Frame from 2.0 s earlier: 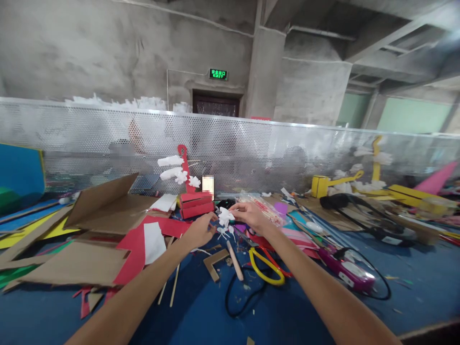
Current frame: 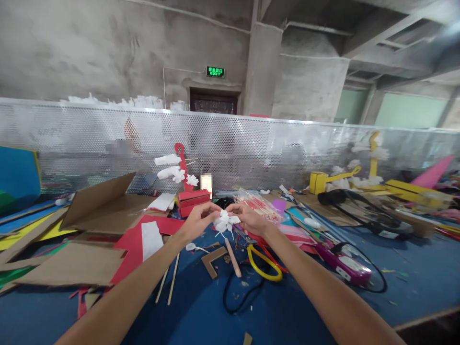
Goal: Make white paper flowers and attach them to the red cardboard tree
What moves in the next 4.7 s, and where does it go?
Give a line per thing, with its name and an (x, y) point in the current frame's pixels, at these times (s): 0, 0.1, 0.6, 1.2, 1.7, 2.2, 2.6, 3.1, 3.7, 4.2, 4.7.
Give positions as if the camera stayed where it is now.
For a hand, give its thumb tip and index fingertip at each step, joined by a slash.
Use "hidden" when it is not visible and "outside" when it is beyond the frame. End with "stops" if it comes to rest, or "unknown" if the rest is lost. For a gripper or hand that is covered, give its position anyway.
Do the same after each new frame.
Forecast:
white paper flower: (224, 220) (227, 220) (224, 215) (213, 214) (213, 214) (221, 211) (220, 214) (220, 216) (218, 216) (218, 218) (222, 212)
left hand: (220, 213)/(223, 213) (221, 212)/(226, 212) (219, 212)/(225, 204) (221, 216)/(221, 212) (221, 216)/(220, 210) (218, 238)/(226, 230) (217, 237)/(222, 235) (217, 235)/(223, 233) (211, 231)/(218, 231) (213, 227)/(214, 228) (211, 212)/(210, 214)

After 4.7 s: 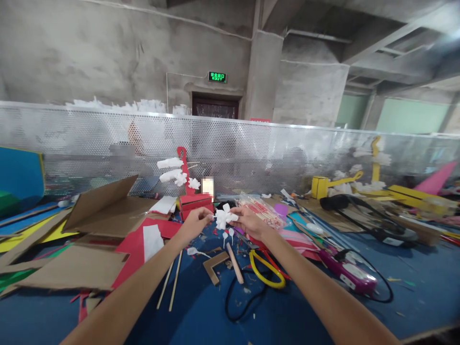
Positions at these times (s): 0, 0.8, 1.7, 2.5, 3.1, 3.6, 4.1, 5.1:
white paper flower: (224, 217) (221, 224) (221, 226) (221, 223) (227, 217) (216, 217) (213, 217) (203, 225)
left hand: (213, 216)/(212, 219) (215, 221)/(214, 219) (216, 224)/(216, 223) (221, 221)/(219, 220) (220, 225)/(222, 211) (231, 231)/(217, 200) (223, 219)/(221, 216) (211, 228)/(211, 226)
right hand: (230, 218)/(229, 216) (226, 219)/(221, 218) (225, 221)/(222, 220) (225, 221)/(223, 219) (233, 217)/(230, 213) (225, 217)/(223, 214) (221, 219)/(220, 217) (215, 228)/(211, 226)

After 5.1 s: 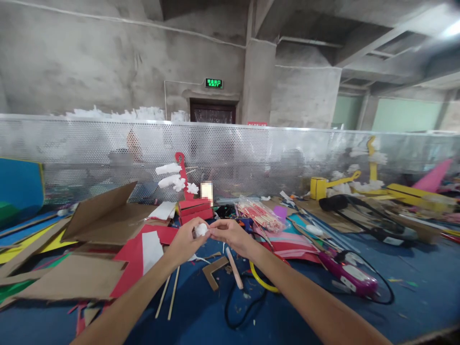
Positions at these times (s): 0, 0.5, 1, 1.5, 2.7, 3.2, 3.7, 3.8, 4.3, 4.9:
white paper flower: (201, 230) (198, 230) (198, 236) (201, 239) (205, 239) (205, 239) (204, 239) (204, 239) (200, 236) (198, 235)
left hand: (209, 232)/(209, 230) (209, 234)/(207, 232) (202, 245)/(202, 244) (202, 246)/(203, 246) (205, 245)/(207, 244) (204, 246)/(207, 245) (205, 245)/(207, 244) stops
right hand: (213, 232)/(210, 230) (209, 235)/(208, 233) (225, 221)/(223, 220) (238, 223)/(235, 216) (228, 207)/(229, 203) (230, 205)/(230, 201) (231, 201)/(227, 194) (231, 201)/(227, 194) (221, 191)/(219, 193) (213, 214)/(209, 219)

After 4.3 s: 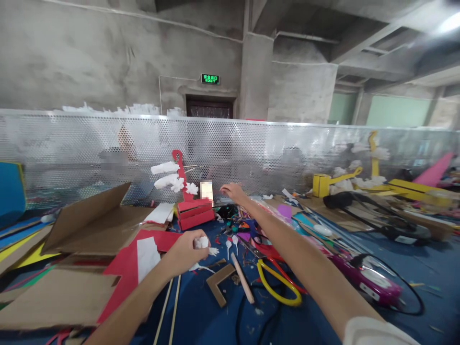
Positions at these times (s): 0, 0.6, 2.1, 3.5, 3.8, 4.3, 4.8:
white paper flower: (202, 242) (200, 242) (207, 249) (184, 218) (176, 216) (198, 237) (202, 238)
thin wire: hidden hidden (217, 247) (198, 220) (190, 222) (199, 227) (208, 234)
left hand: (206, 251)/(208, 251) (207, 252)/(208, 250) (220, 261)/(217, 257) (194, 216)/(188, 219) (185, 215)/(181, 218) (207, 241)/(200, 241) (213, 244)/(205, 243)
right hand: (223, 191)/(221, 193) (217, 219)/(213, 224) (224, 248)/(220, 250) (200, 224)/(196, 223) (196, 231)/(189, 227) (212, 235)/(210, 238) (208, 234)/(209, 233)

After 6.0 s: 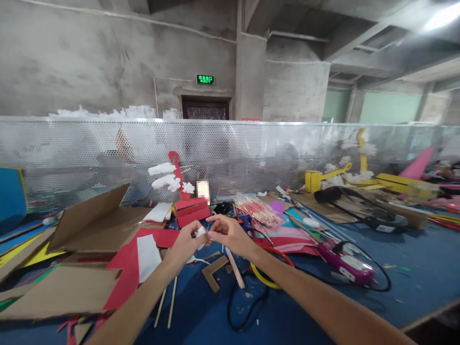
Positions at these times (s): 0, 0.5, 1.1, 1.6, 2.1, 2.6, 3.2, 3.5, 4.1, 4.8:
white paper flower: (201, 232) (201, 232) (203, 230) (204, 243) (207, 228) (209, 215) (207, 221) (209, 217) (208, 218) (208, 221)
thin wire: (211, 218) (214, 204) (211, 220) (209, 223) hidden hidden hidden hidden hidden hidden
left hand: (210, 235)/(204, 237) (211, 235)/(205, 236) (209, 232)/(206, 234) (197, 226)/(206, 223) (200, 233)/(206, 233) (205, 227)/(209, 231) (208, 233)/(210, 237) (207, 232)/(209, 235) (205, 232)/(208, 233) (205, 237)/(207, 239)
right hand: (210, 236)/(207, 223) (210, 233)/(212, 225) (211, 230)/(209, 231) (211, 235)/(214, 229) (215, 226)/(218, 223) (216, 223)/(216, 223) (214, 228)/(214, 225) (216, 225)/(215, 226) (216, 226)/(215, 226) (213, 228)/(212, 227)

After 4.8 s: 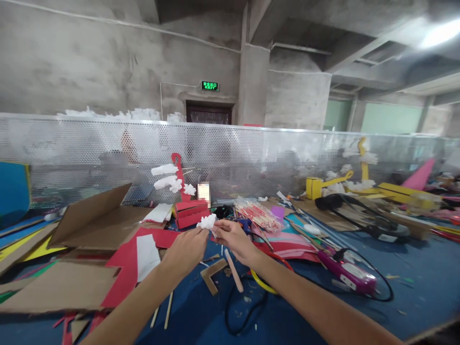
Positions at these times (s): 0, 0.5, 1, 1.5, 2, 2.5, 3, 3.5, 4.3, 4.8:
white paper flower: (208, 222) (208, 226) (205, 240) (202, 256) (197, 263) (200, 241) (202, 230) (209, 219) (209, 221) hidden
left hand: (204, 238)/(207, 240) (205, 246)/(212, 242) (212, 246)/(212, 247) (206, 242)/(207, 243) (200, 243)/(204, 248) (198, 241)/(201, 243) (202, 242)/(203, 245) (210, 234)/(204, 247) (205, 237)/(205, 240) (207, 244)/(212, 245)
right hand: (213, 229)/(212, 229) (214, 233)/(216, 226) (219, 244)/(214, 237) (212, 248)/(211, 239) (208, 260)/(205, 243) (208, 244)/(207, 233) (209, 239)/(208, 237) (214, 227)/(217, 221) (214, 228)/(215, 226) (214, 243)/(211, 241)

